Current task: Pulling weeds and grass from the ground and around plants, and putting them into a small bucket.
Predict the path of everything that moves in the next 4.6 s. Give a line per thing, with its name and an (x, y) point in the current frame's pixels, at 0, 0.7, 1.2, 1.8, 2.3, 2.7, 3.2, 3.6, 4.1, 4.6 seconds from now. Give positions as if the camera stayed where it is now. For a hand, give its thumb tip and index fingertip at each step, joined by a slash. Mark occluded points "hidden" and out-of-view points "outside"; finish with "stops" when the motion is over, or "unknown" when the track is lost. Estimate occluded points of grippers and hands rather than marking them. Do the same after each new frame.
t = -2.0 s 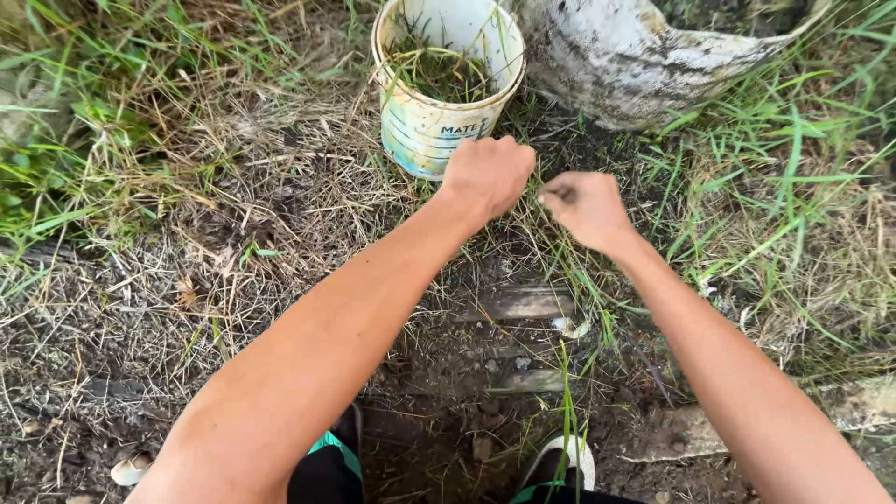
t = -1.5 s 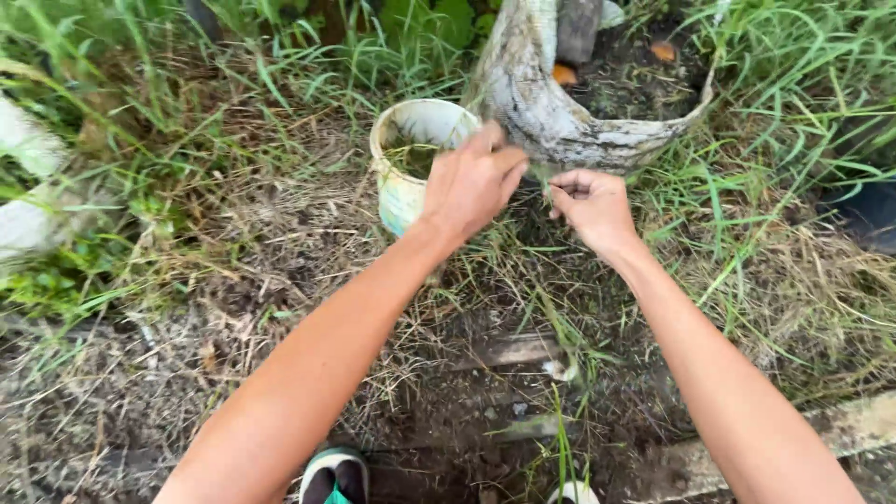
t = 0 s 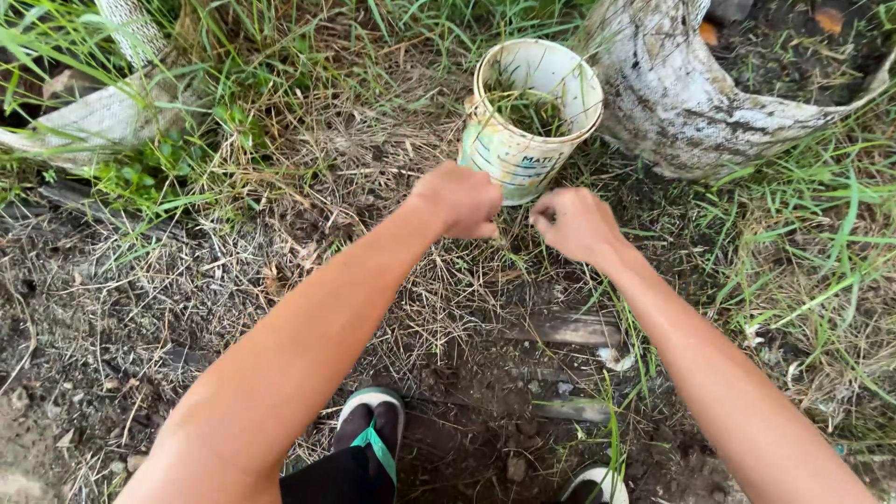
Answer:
small weed with thin blades: hidden (492, 231) (492, 231) (493, 237) (536, 199) (575, 126) (571, 120) hidden hidden hidden
left hand: (493, 236)/(472, 218) (465, 222)/(465, 225) (474, 276)/(455, 246) (459, 258)/(459, 242) (531, 203)/(526, 194) (570, 133)/(563, 128) (570, 136)/(551, 123) (547, 233)/(533, 219) (530, 234)/(523, 219) (530, 232)/(526, 218)
right hand: (540, 220)/(534, 216) (510, 246)/(515, 245) (514, 252)/(516, 251) (513, 250)/(517, 239) (546, 210)/(539, 209) (606, 152)/(603, 126) (603, 168)/(599, 136) (625, 213)/(622, 208) (585, 238)/(578, 228) (580, 224)/(577, 220)

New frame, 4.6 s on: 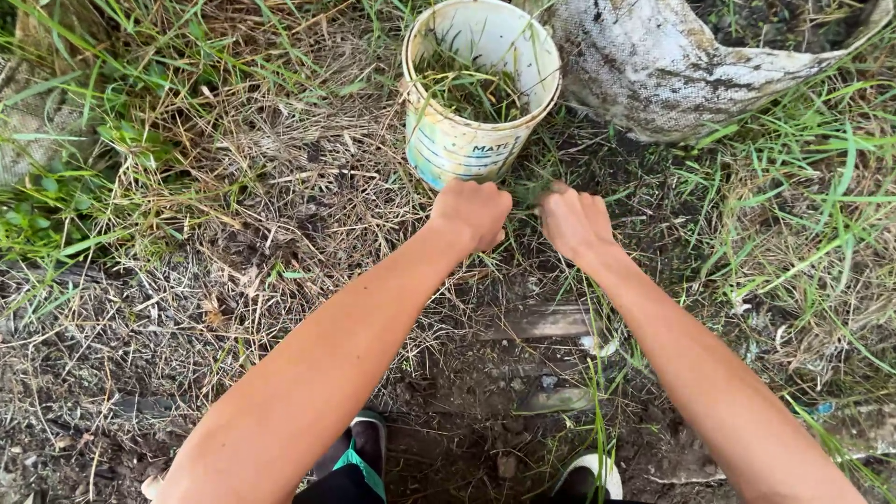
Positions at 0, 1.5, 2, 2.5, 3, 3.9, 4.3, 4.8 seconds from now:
pinch of thin grass blades: (532, 190) (559, 197) (567, 208) (626, 175) hidden hidden hidden hidden
left hand: (493, 235)/(487, 218) (552, 207)/(550, 205) (567, 223)/(559, 213) (619, 197)/(614, 184) (531, 85)/(515, 87) (488, 233)/(479, 219) (482, 258)/(478, 239) (492, 260)/(487, 232)
right hand: (550, 215)/(547, 210) (567, 200)/(568, 202) (577, 203)/(577, 205) (647, 164)/(641, 169) (595, 161)/(659, 64) (559, 218)/(559, 208) (530, 261)/(531, 245) (532, 247)/(527, 250)

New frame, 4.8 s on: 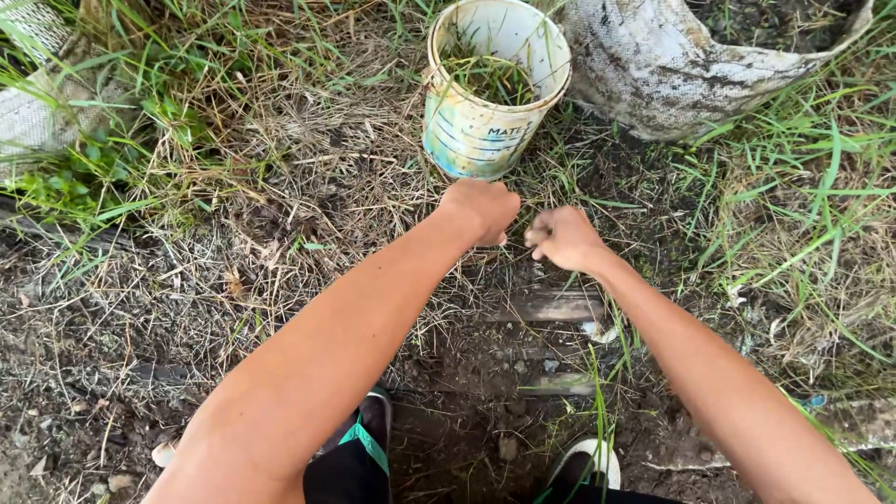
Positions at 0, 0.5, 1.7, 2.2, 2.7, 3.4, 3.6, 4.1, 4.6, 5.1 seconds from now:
grass stalk with muddy root: (529, 244) (559, 200) (589, 120) (573, 110) (521, 52) (500, 79) (500, 79) hidden hidden hidden
left hand: (500, 244)/(496, 218) (520, 218)/(511, 191) (582, 121)/(579, 127) (562, 123)/(556, 136) (511, 47)/(507, 35) (489, 21)/(462, 55) (473, 15)/(446, 16) (427, 71)/(400, 57) (364, 140)/(333, 130) (300, 207)/(266, 188)
right hand: (537, 236)/(532, 240) (562, 158)/(559, 166) (604, 147)/(606, 144) (592, 119)/(594, 125) (546, 69)/(542, 60) (568, 81)/(548, 52) (583, 112)/(580, 95) (547, 163)/(553, 153) (499, 200)/(494, 184) (471, 201)/(466, 182)

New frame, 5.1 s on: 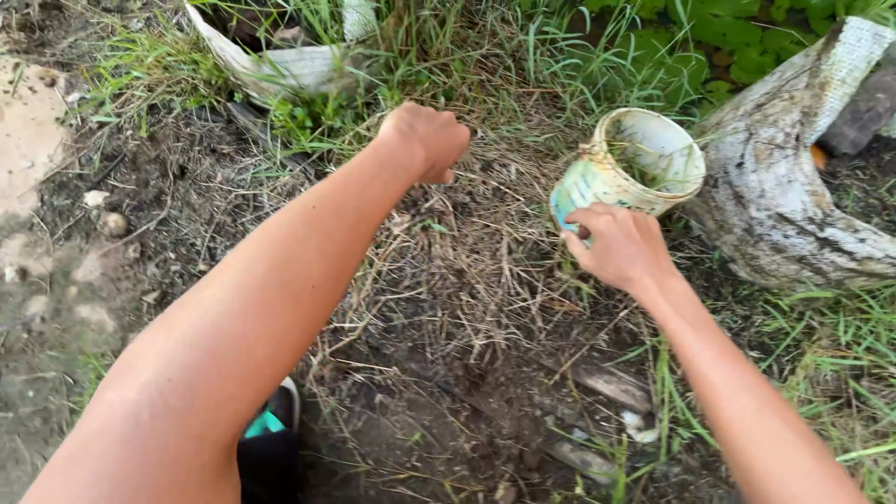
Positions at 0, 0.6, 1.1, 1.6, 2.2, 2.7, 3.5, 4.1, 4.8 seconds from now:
small green grass sprig: (434, 227) (434, 227) hidden hidden (470, 178) (568, 171) (620, 154) hidden hidden
left hand: (445, 184)/(429, 161) (390, 202)/(391, 191) (397, 201)/(401, 203) (402, 195)/(408, 195) (455, 179)/(464, 174) (544, 171)/(557, 166) (597, 155)/(593, 158) (552, 155)/(574, 107) (443, 161)/(448, 166)
right hand: (569, 235)/(570, 223) (418, 226)/(433, 211) (434, 216)/(438, 217) (438, 220)/(440, 220) (473, 188)/(480, 184) (577, 184)/(584, 174) (601, 185)/(620, 171) (610, 175)/(637, 144) (497, 169)/(508, 144)

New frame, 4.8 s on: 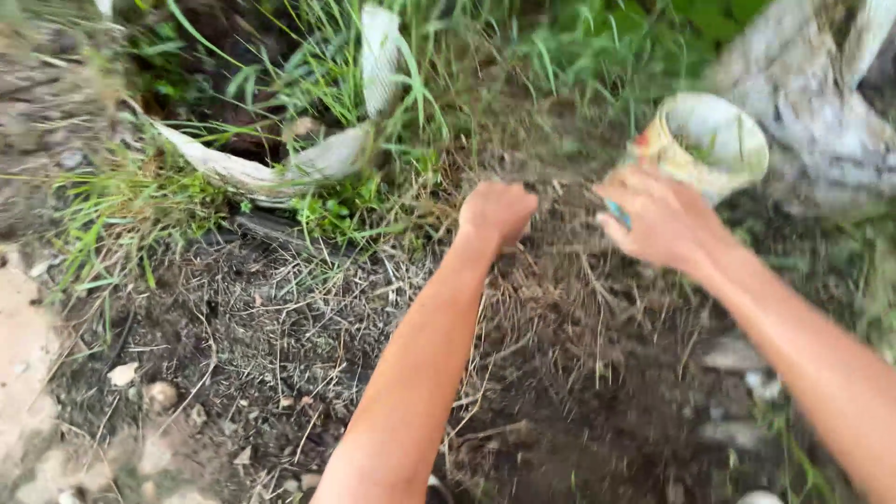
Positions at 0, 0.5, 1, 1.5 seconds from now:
left hand: (511, 217)/(513, 220) (475, 214)/(474, 212) (410, 224)/(407, 221) (380, 270)/(356, 257)
right hand: (604, 217)/(602, 187) (567, 205)/(567, 181) (495, 205)/(489, 186) (463, 233)/(456, 213)

